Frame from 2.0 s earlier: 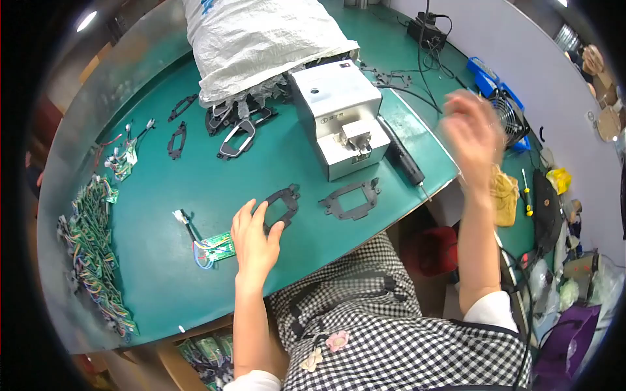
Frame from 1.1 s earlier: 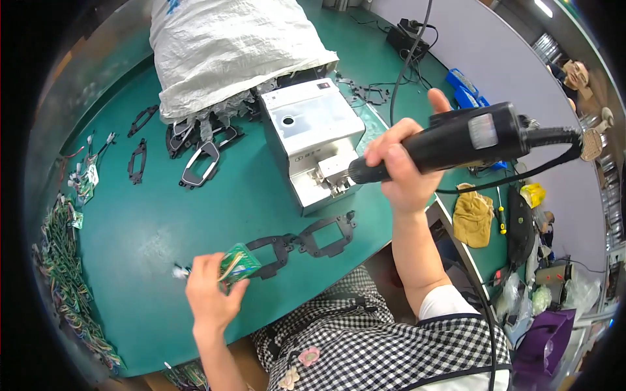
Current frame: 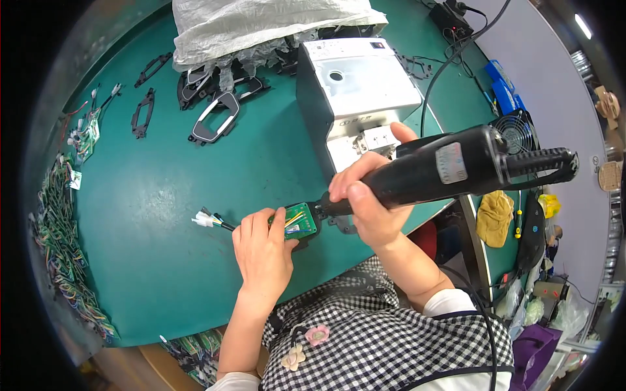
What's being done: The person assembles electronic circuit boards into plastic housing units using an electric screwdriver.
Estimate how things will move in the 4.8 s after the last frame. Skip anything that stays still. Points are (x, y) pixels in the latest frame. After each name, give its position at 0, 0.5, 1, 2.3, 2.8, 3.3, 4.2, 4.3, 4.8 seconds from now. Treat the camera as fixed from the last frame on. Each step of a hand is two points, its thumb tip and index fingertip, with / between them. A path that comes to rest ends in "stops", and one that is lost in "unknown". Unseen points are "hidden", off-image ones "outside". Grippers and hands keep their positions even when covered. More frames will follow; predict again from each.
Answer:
black electric screwdriver: (421, 174) (395, 169) (359, 183) (421, 202) (454, 224) (428, 223) (374, 228) (503, 195) (481, 140)
black plastic housing frame: (298, 224) (301, 225) (296, 229) (306, 227) (307, 224) (306, 227) (297, 227) (311, 227) (306, 219)
green circuit board with wires: (296, 222) (298, 223) (295, 227) (303, 228) (305, 226) (305, 229) (297, 229) (312, 230) (307, 220)
left hand: (290, 244)/(282, 213) (292, 247)/(285, 216) (295, 246)/(286, 217) (295, 250)/(290, 227) (325, 248)/(324, 244) (295, 249)/(288, 220) (295, 247)/(291, 221) (303, 254)/(297, 221) (290, 243)/(289, 230)
right hand: (349, 186)/(399, 119) (321, 188)/(358, 128) (302, 209)/(301, 162) (351, 217)/(388, 152) (428, 228)/(452, 162) (359, 231)/(406, 168) (322, 246)/(318, 207) (426, 191)/(472, 124) (416, 143)/(448, 99)

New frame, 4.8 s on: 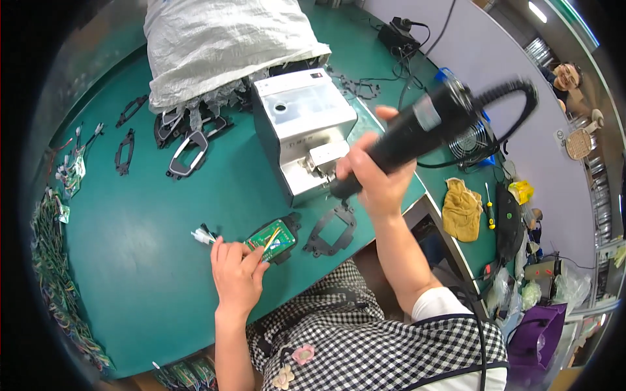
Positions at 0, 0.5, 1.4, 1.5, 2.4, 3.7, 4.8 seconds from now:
black electric screwdriver: (406, 137) (390, 201) (385, 196) (384, 196) (406, 213) (430, 150) (428, 143)
black plastic housing frame: (274, 240) (287, 255) (283, 255) (284, 257) (287, 249) (279, 246) (279, 239)
green circuit board with wires: (272, 239) (285, 252) (279, 253) (281, 255) (286, 247) (277, 246) (277, 238)
left hand: (263, 266)/(260, 253) (264, 272)/(266, 263) (265, 274)/(255, 254) (266, 276)/(255, 254) (271, 266)/(266, 250) (270, 279)/(263, 259) (263, 259)/(263, 251)
right hand: (351, 153)/(378, 110) (346, 222)/(368, 174) (346, 221)/(367, 174) (346, 221)/(367, 174) (342, 227)/(379, 158) (364, 155)/(396, 100) (367, 144)/(404, 98)

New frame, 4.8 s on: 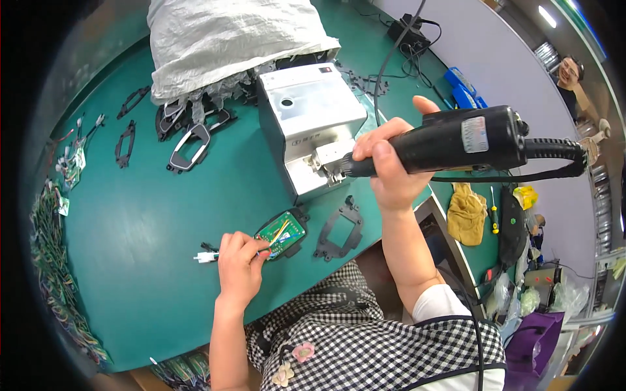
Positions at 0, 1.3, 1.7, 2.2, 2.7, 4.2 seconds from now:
black electric screwdriver: (440, 146) (326, 243) (322, 225) (482, 215) (353, 196) (537, 218)
black plastic housing frame: (283, 235) (277, 227) (246, 224) (207, 220) stops
black plastic housing frame: (340, 232) hidden hidden (332, 227) (279, 256) (279, 256)
green circuit board with wires: (281, 234) (276, 227) (266, 237) (205, 220) stops
bunch of wired green circuit boards: (72, 164) (72, 164) (72, 164) (72, 164) (72, 164) (126, 258)
left hand: (265, 254)/(265, 246) (269, 247)/(266, 245) (261, 252)/(262, 248) (333, 251)/(325, 222) (137, 210)/(125, 193) (133, 271)/(109, 259)
right hand: (377, 143)/(418, 98) (263, 260)/(260, 214) (272, 268)/(262, 217) (458, 224)/(478, 164) (313, 209)/(334, 172) (570, 225)/(573, 170)

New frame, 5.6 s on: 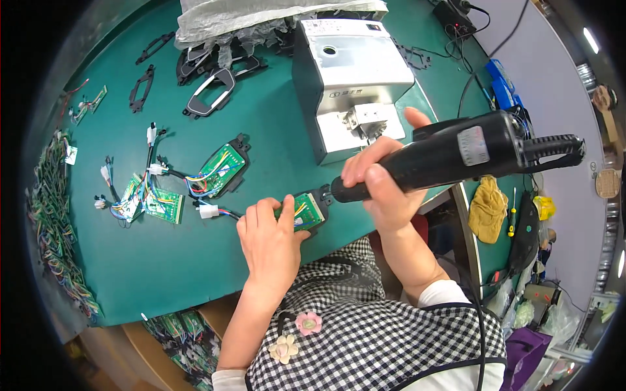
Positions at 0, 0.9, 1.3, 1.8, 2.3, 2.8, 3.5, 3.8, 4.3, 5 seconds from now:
black electric screwdriver: (435, 158) (442, 141) (474, 106) (420, 172) (465, 159) (464, 152) (233, 167) (356, 148) (456, 95) (373, 187)
black plastic housing frame: (305, 211) (309, 209) (307, 211) (307, 210) (310, 206) (319, 202) (318, 202) (318, 201) (317, 201) (275, 188)
green circuit board with wires: (303, 212) (309, 211) (306, 209) (307, 209) (309, 205) (318, 201) (317, 200) (317, 200) (316, 199) (301, 197)
left hand: (300, 234)/(289, 200) (306, 235)/(294, 201) (293, 237)/(286, 202) (293, 238)/(288, 204) (295, 232)/(291, 199) (300, 227)/(298, 207) (302, 222)/(299, 209) (300, 224)/(298, 206) (296, 212)/(294, 205) (300, 212)/(299, 211)
right hand: (370, 167)/(409, 106) (351, 165)/(375, 95) (410, 120)/(444, 70) (346, 195)/(375, 131) (382, 167)/(423, 106) (395, 155)/(432, 90) (249, 217)/(225, 165) (300, 190)/(293, 131) (394, 112)/(424, 57) (295, 220)/(301, 164)

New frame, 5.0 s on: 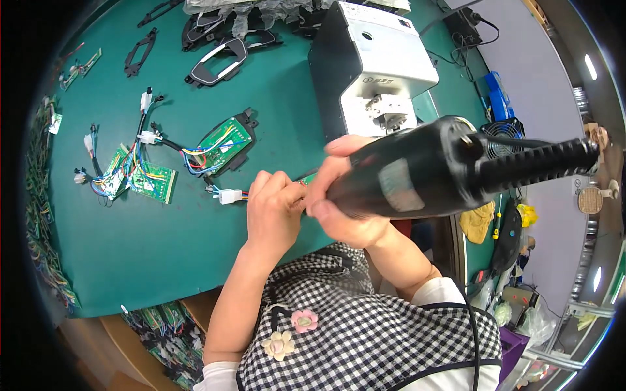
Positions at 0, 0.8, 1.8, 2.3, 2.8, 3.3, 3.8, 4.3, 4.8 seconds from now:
black electric screwdriver: (401, 176) (480, 186) (417, 218) (438, 197) (434, 217) (435, 230) (439, 230) (441, 233) (431, 215)
black plastic housing frame: (223, 146) (223, 146) (223, 146) (223, 146) (223, 146) (223, 146) (239, 94) (247, 105) hidden
black plastic housing frame: (281, 170) (229, 150) (223, 116) (223, 116) (223, 116) (223, 116) (227, 96) (235, 102) hidden
black housing frame with silver trim: (217, 63) (217, 63) (214, 32) (274, 186) stops
green circuit board with wires: (221, 146) (221, 146) (221, 146) (221, 146) (221, 146) (221, 146) (221, 87) (233, 98) hidden
green circuit board with wires: (307, 183) (228, 150) (224, 117) (224, 117) (224, 117) (224, 117) (227, 99) (235, 109) hidden
green circuit board with wires: (154, 182) (154, 182) (154, 182) (154, 182) (146, 169) (149, 165) stops
left hand: (302, 199)/(302, 198) (210, 174)/(204, 167) (222, 56)/(206, 37) (257, 205)/(230, 188) (174, 170)/(168, 146) (220, 140)/(198, 112) (222, 129)/(193, 86) (222, 135)/(207, 91) unknown
right hand: (312, 205)/(330, 144) (422, 196)/(450, 135) (371, 211)/(402, 181) (401, 191)/(429, 161) (391, 203)/(428, 178) (395, 214)/(432, 187) (393, 214)/(430, 191) (396, 217)/(430, 191) (389, 203)/(402, 189)

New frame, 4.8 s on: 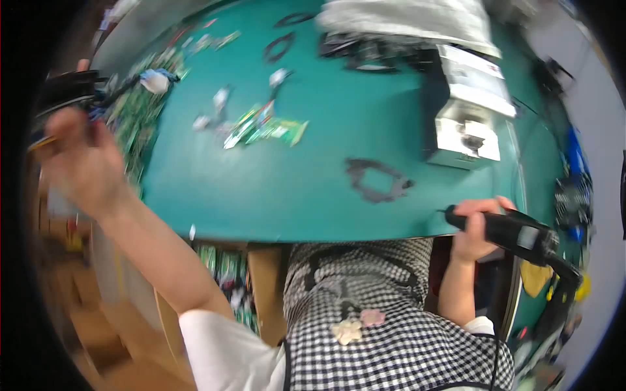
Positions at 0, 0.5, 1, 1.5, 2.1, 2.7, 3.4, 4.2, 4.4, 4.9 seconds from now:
black electric screwdriver: (504, 231) (516, 196) (515, 190) (513, 204) (578, 184) (551, 128) (495, 155) (559, 141) (547, 176) (504, 177)
black plastic housing frame: (66, 98) (164, 272) (201, 241) hidden hidden hidden hidden hidden hidden hidden
black plastic housing frame: (66, 90) (164, 269) (190, 243) hidden hidden hidden hidden hidden hidden hidden
black housing frame with silver trim: (378, 180) (378, 180) (378, 180) (378, 180) (378, 180) (378, 180) (391, 187) (413, 191) stops
green circuit board with wires: (66, 100) (166, 271) (206, 242) hidden hidden hidden hidden hidden hidden hidden
green circuit board with wires: (65, 108) (164, 269) (189, 243) hidden hidden hidden hidden hidden hidden hidden
green circuit board with wires: (285, 130) (285, 130) (285, 130) (285, 130) (305, 90) (381, 160) (394, 183) (416, 188) stops
left hand: (92, 112)/(78, 82) (173, 273)/(160, 272) (209, 248)/(197, 242) (155, 229)/(143, 229) (288, 122)/(295, 88) (354, 180)/(367, 143) (369, 196)/(387, 167) (391, 206)/(404, 174) stops
right hand: (473, 212)/(485, 204) (505, 185)/(518, 171) (497, 180)/(515, 165) (484, 188)/(518, 172) (549, 157)/(578, 144) (515, 124)/(533, 100) (438, 152)/(472, 117) (528, 128)/(553, 110) (508, 161)/(534, 133) (442, 183)/(467, 145)

